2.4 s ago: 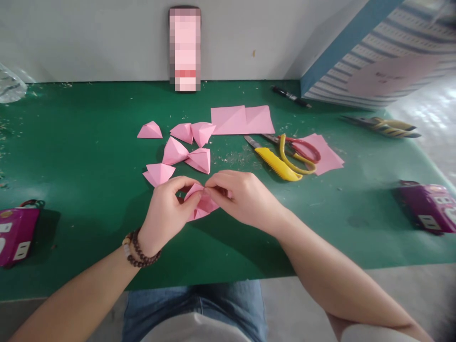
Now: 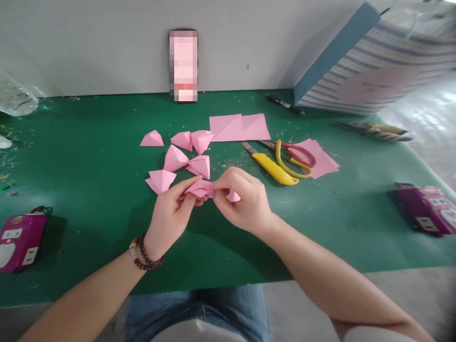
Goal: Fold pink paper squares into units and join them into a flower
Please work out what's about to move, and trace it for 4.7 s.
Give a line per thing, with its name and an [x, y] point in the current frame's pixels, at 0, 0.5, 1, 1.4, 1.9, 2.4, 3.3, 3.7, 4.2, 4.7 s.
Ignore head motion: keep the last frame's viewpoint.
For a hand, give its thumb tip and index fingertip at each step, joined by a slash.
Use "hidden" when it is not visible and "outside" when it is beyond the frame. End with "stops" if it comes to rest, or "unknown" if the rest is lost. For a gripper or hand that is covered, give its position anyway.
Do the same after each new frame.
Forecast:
folded pink paper cone: [201, 189] [238, 183] [232, 190] [231, 189] [244, 181] stops
folded pink paper unit: [162, 181] [162, 181] [162, 181] [162, 181] [162, 181] [169, 176] [213, 187] [220, 176] [220, 182] [213, 190]
folded pink paper unit: [152, 185] [152, 185] [152, 185] [152, 185] [157, 184] [162, 184] [182, 192] [187, 177] [195, 186] [204, 195]
left hand: [198, 189]/[203, 178] [206, 205]/[194, 194] [217, 218]/[226, 200] [220, 224]/[226, 212] [154, 168]/[155, 163] [169, 183]/[168, 170] [181, 180]/[177, 174] [190, 200]/[198, 189] [190, 176]/[196, 169] [198, 185]/[205, 183]
right hand: [220, 185]/[214, 194] [256, 178]/[249, 182] [249, 191]/[244, 193] [238, 195]/[232, 180] [240, 188]/[226, 182] [213, 194]/[201, 192] [214, 184]/[210, 186] [219, 175]/[216, 161] [224, 177]/[221, 175] [218, 182]/[221, 180]

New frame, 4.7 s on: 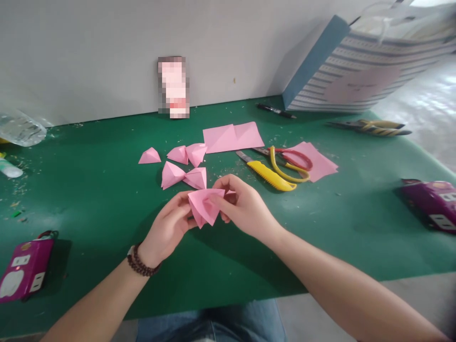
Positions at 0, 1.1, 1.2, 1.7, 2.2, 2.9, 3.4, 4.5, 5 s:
folded pink paper unit: [209, 204] [202, 204] [201, 206] [200, 205] [201, 209] [201, 216] [197, 210] [203, 217] [206, 228]
folded pink paper unit: [199, 211] [194, 210] [193, 210] [194, 208] [194, 210] [194, 219] [190, 210] [197, 215] [201, 227]
left hand: [193, 201]/[200, 198] [190, 199]/[201, 193] [187, 196]/[200, 193] [195, 205]/[199, 189] [200, 207]/[202, 197] [196, 214]/[200, 207] [194, 206]/[196, 206] [204, 213]/[209, 208] [202, 218]/[200, 223]
right hand: [212, 196]/[215, 194] [202, 203]/[204, 190] [204, 203]/[203, 189] [205, 203]/[199, 196] [207, 205]/[200, 203] [215, 210]/[204, 213] [200, 213]/[199, 207] [212, 211]/[206, 210] [210, 218]/[203, 212]

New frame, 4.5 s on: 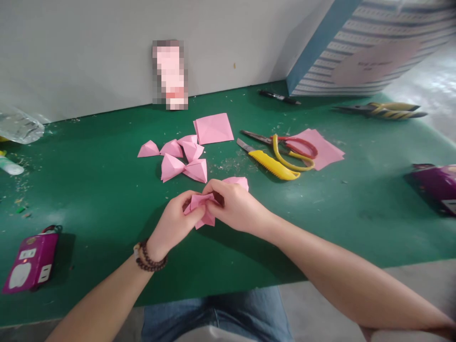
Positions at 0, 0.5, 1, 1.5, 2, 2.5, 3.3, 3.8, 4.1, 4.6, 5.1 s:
folded pink paper unit: [204, 208] [207, 219] [206, 220] [205, 218] [207, 221] [207, 222] [208, 223] [211, 221] [210, 221] [210, 223] [211, 226]
folded pink paper unit: [197, 206] [202, 218] [201, 220] [199, 220] [202, 222] [202, 223] [202, 224] [205, 223] [204, 223] [204, 224] [206, 228]
left hand: [205, 204]/[209, 199] [203, 209]/[201, 214] [203, 206]/[204, 208] [202, 204]/[199, 212] [200, 207]/[201, 212] [200, 208]/[202, 214] [204, 206]/[205, 212] [205, 207]/[207, 210] [202, 208]/[205, 215] stops
right hand: [213, 202]/[207, 201] [211, 209]/[204, 203] [208, 204]/[206, 205] [209, 202]/[202, 204] [209, 202]/[204, 208] [209, 202]/[207, 207] [211, 202]/[213, 210] [213, 200]/[212, 208] [213, 202]/[213, 210] stops

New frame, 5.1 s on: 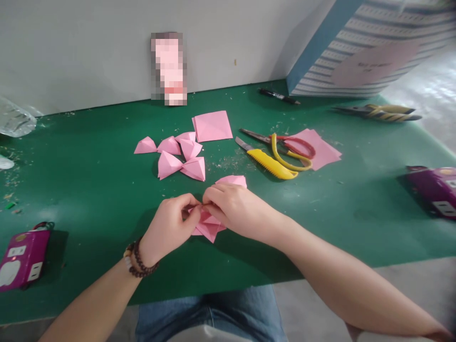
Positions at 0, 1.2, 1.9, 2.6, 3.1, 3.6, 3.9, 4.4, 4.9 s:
folded pink paper unit: [208, 224] [197, 204] [201, 222] [199, 213] [201, 217] stops
folded pink paper unit: [203, 226] [191, 209] [197, 226] [195, 217] [197, 221] stops
left hand: [198, 208]/[201, 216] [188, 193]/[189, 201] [198, 210]/[197, 209] [197, 202]/[194, 203] [198, 199]/[198, 202] [195, 201]/[198, 202] [198, 200]/[198, 202] [195, 197]/[197, 201] [195, 203]/[197, 203]
right hand: [208, 203]/[211, 210] [207, 196]/[206, 196] [204, 205]/[203, 209] [206, 200]/[205, 202] [209, 200]/[203, 201] [204, 201]/[203, 203] stops

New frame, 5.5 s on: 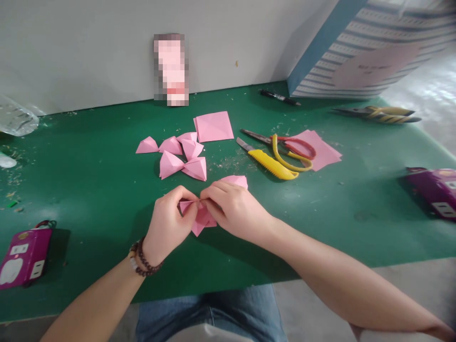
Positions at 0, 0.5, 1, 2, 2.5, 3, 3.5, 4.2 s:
folded pink paper unit: [202, 218] [204, 203] [201, 209] [199, 209] [201, 211] [203, 214] [201, 213] [201, 218]
folded pink paper unit: [199, 222] [200, 208] [196, 215] [194, 214] [196, 216] [199, 219] [197, 219] [197, 224]
left hand: [194, 201]/[197, 205] [196, 198]/[192, 194] [197, 197]/[196, 197] [193, 195]/[196, 194] [195, 197]/[198, 198] [197, 198]/[201, 200] [197, 197]/[200, 199] [198, 202]/[201, 206]
right hand: [207, 198]/[203, 204] [212, 198]/[213, 201] [208, 198]/[205, 197] [205, 192]/[203, 201] [201, 200]/[200, 202] [208, 198]/[209, 203] [211, 201]/[203, 204] [213, 203]/[208, 209]

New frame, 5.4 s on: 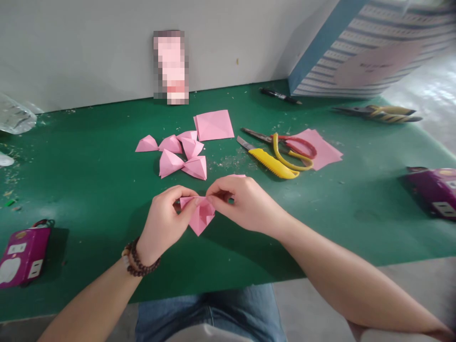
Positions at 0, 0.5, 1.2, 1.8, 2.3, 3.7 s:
folded pink paper unit: [201, 214] [203, 215] [204, 221] [204, 221] [200, 219] [197, 195]
folded pink paper unit: [197, 219] [199, 220] [201, 225] [200, 226] [197, 223] [192, 197]
left hand: [199, 198]/[199, 202] [201, 200]/[202, 202] [201, 203]/[204, 207] [199, 202]/[201, 207] [198, 207]/[197, 209] [208, 197]/[208, 197]
right hand: [213, 198]/[210, 206] [212, 200]/[210, 206] [211, 203]/[209, 210] [209, 204]/[208, 210] [208, 200]/[206, 209] [212, 191]/[212, 197]

